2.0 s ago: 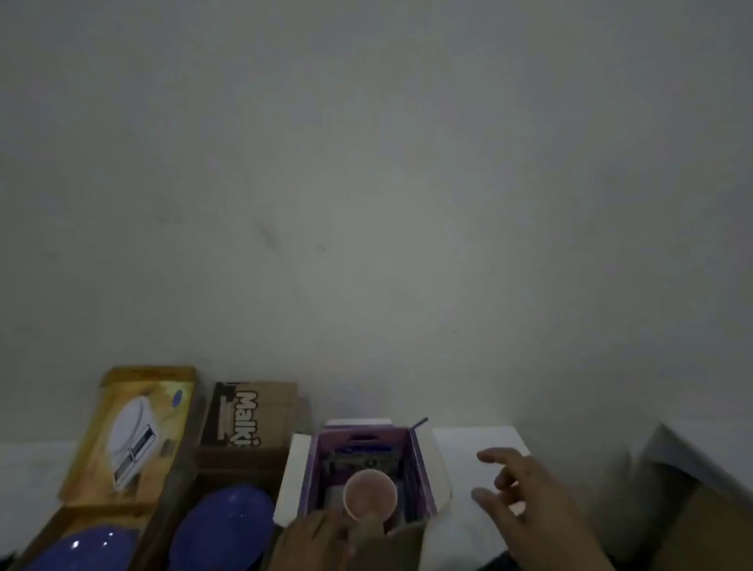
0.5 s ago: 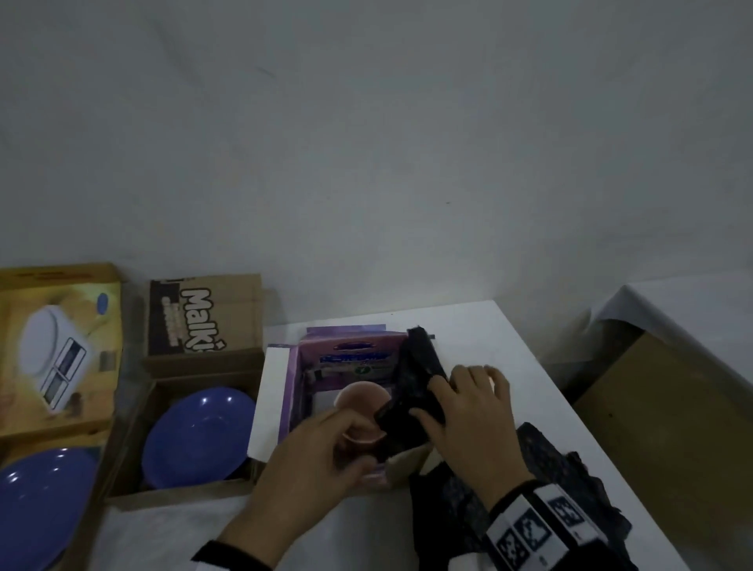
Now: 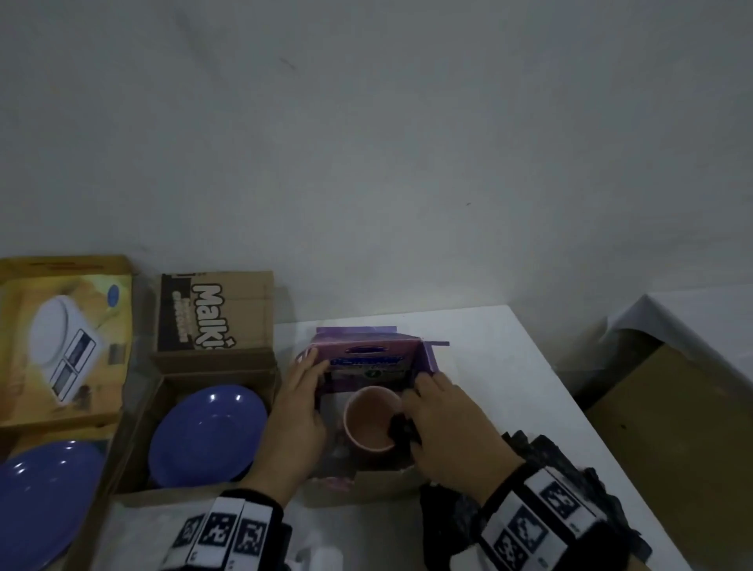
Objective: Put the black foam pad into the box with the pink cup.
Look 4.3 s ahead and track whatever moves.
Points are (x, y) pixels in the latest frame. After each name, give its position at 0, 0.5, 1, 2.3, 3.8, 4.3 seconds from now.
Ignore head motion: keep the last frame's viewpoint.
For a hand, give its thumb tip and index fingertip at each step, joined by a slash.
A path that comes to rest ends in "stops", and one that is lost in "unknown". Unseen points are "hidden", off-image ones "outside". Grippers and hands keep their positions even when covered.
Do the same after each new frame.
black foam pad: (402, 431) (392, 452) (379, 461) (412, 438) hidden hidden
black foam pad: hidden hidden hidden (495, 502) (331, 456) (343, 464)
left hand: (312, 405)/(330, 357) (317, 413)/(342, 373) (330, 410)/(357, 386) (347, 417)/(335, 366) (310, 388)/(318, 357) (321, 394)/(322, 356)
right hand: (408, 431)/(400, 401) (408, 427)/(405, 421) (389, 434)/(393, 422) (561, 447)/(532, 424) (327, 467)/(330, 473) (345, 444)/(342, 451)

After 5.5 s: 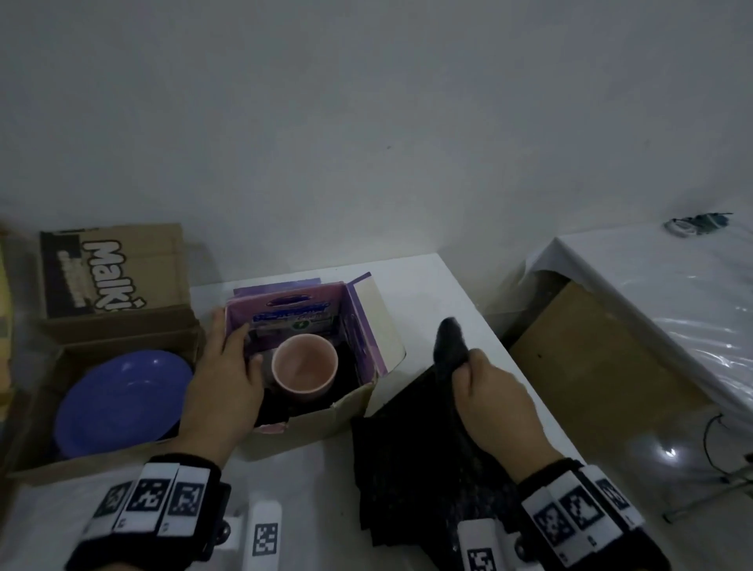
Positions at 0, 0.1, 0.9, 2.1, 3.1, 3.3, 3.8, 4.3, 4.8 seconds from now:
black foam pad: (429, 418) (447, 390) (337, 311) (333, 337) (333, 337) (333, 337) (333, 337) hidden hidden
black foam pad: hidden hidden hidden hidden (430, 456) (431, 457) (420, 361) (339, 352) (302, 287)
left hand: (258, 355)/(250, 321) (260, 354)/(250, 321) (256, 348)/(250, 312) (270, 362)/(249, 314) (271, 368)/(260, 325) (270, 368)/(261, 325) (268, 369)/(261, 324) (269, 366)/(262, 322) (249, 345)/(248, 314)
right hand: (455, 360)/(462, 377) (454, 329)/(471, 351) (302, 336)/(316, 335) (296, 431)/(303, 337) (416, 446)/(425, 427) (416, 446)/(424, 418) (457, 332)/(439, 317) (361, 366)/(367, 337) (311, 309)/(317, 274)

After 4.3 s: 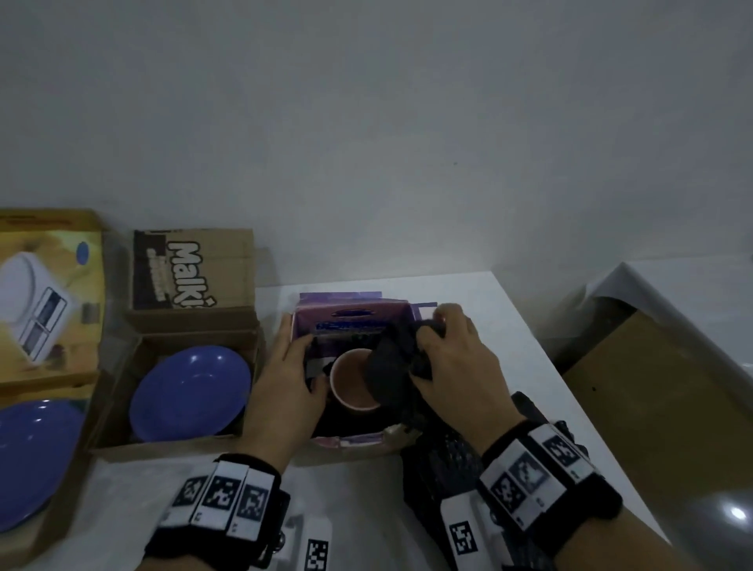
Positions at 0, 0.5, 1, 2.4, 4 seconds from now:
black foam pad: (395, 367) (367, 300) (315, 356) hidden hidden
black foam pad: hidden hidden hidden (466, 459) (412, 294)
left hand: (324, 373)/(320, 330) (308, 351)/(309, 320) (300, 350)/(294, 309) (380, 463)/(339, 331) (302, 362)/(319, 331)
right hand: (416, 384)/(425, 355) (373, 323)/(381, 288) (326, 376)/(314, 347) (454, 495)/(480, 416) (427, 322)/(424, 281)

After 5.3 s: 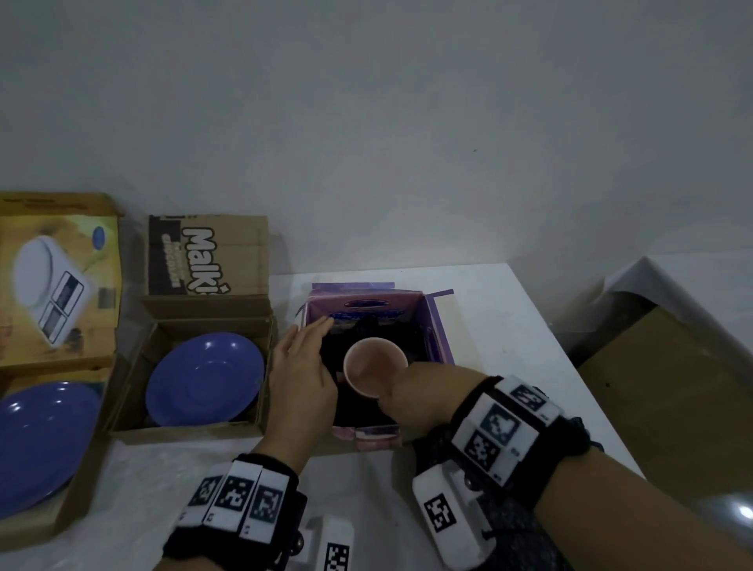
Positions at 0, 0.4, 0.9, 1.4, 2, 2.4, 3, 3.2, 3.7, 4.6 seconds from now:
black foam pad: hidden hidden (484, 471) (507, 432) (429, 339) (433, 321) (332, 397) (332, 389) (325, 401) (337, 401)
left hand: (310, 363)/(329, 320) (316, 359)/(334, 325) (318, 358)/(341, 333) (321, 357)/(346, 337) (334, 338)/(350, 335) (330, 334)/(340, 313) (315, 336)/(324, 304) (312, 342)/(308, 306) (305, 340)/(306, 308) (302, 342)/(306, 315)
right hand: (390, 396)/(388, 387) (406, 368)/(397, 369) (481, 463)/(489, 438) (546, 357)/(531, 372) (437, 351)/(471, 293) (438, 318)/(444, 301) (330, 417)/(325, 408) (350, 378)/(326, 368) (321, 407)/(318, 403) (482, 368)/(489, 368)

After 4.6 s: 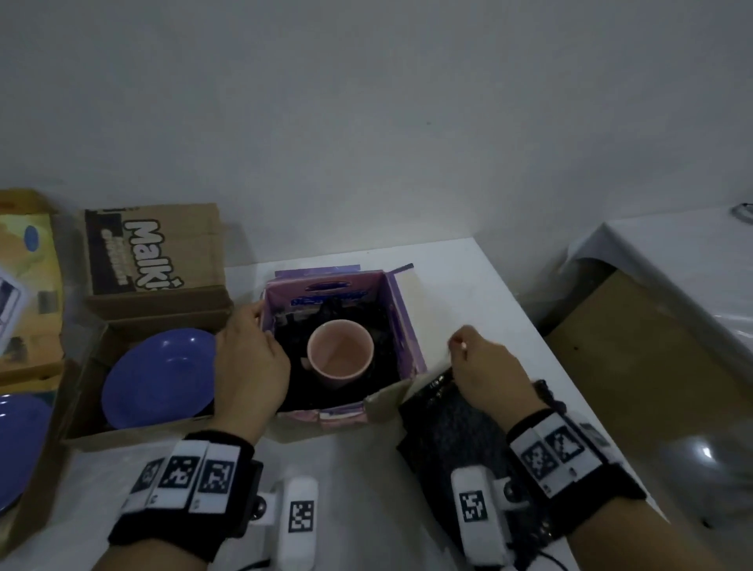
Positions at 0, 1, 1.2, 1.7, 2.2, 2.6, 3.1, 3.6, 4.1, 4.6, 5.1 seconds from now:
black foam pad: (459, 433) (478, 425) (486, 425) (459, 250) (309, 273) (313, 294) (291, 331) stops
left hand: (262, 333)/(265, 305) (270, 331)/(267, 303) (269, 332)/(267, 303) (267, 318)/(267, 302) (260, 317)/(263, 299) stops
right hand: (445, 343)/(453, 342) (513, 379)/(507, 368) (502, 346)/(502, 335) (446, 279)/(466, 254) (294, 322)/(297, 311) (286, 345)/(299, 351) (299, 325)/(297, 306) (292, 367)/(309, 316) (299, 380)/(298, 313) (286, 378)/(280, 326) (318, 340)/(346, 309)

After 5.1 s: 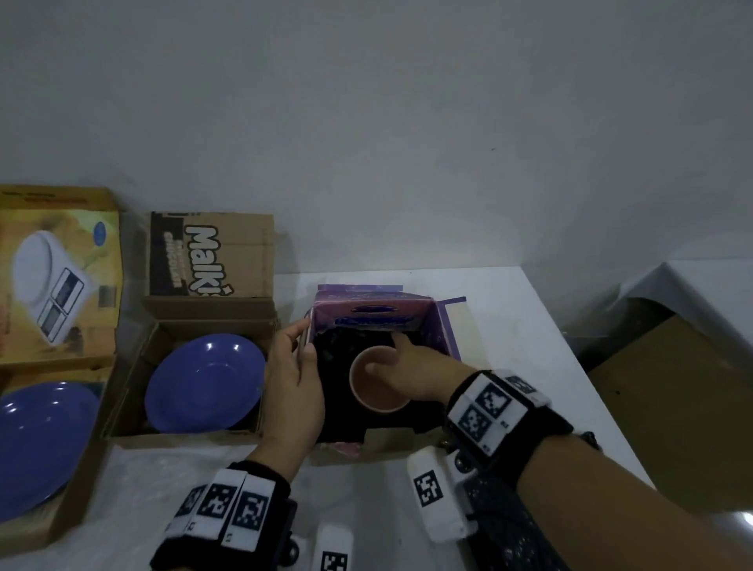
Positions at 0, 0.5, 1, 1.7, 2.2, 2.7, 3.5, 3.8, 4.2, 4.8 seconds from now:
black foam pad: hidden hidden (544, 497) (644, 345) (419, 386) (413, 372) (429, 373) (421, 386) (421, 385) (422, 376)
left hand: (310, 339)/(315, 321) (313, 343)/(325, 326) (337, 362)/(340, 342) (317, 336)/(334, 327) (349, 321)/(345, 302) (428, 401)/(434, 347) (448, 383)/(421, 316) (429, 411)/(391, 330) (431, 392)/(385, 329) (439, 374)/(387, 323)
right hand: (365, 365)/(392, 334) (411, 379)/(410, 333) (456, 511)/(491, 469) (543, 338)/(536, 313) (396, 368)/(381, 352) (463, 357)/(459, 328) stops

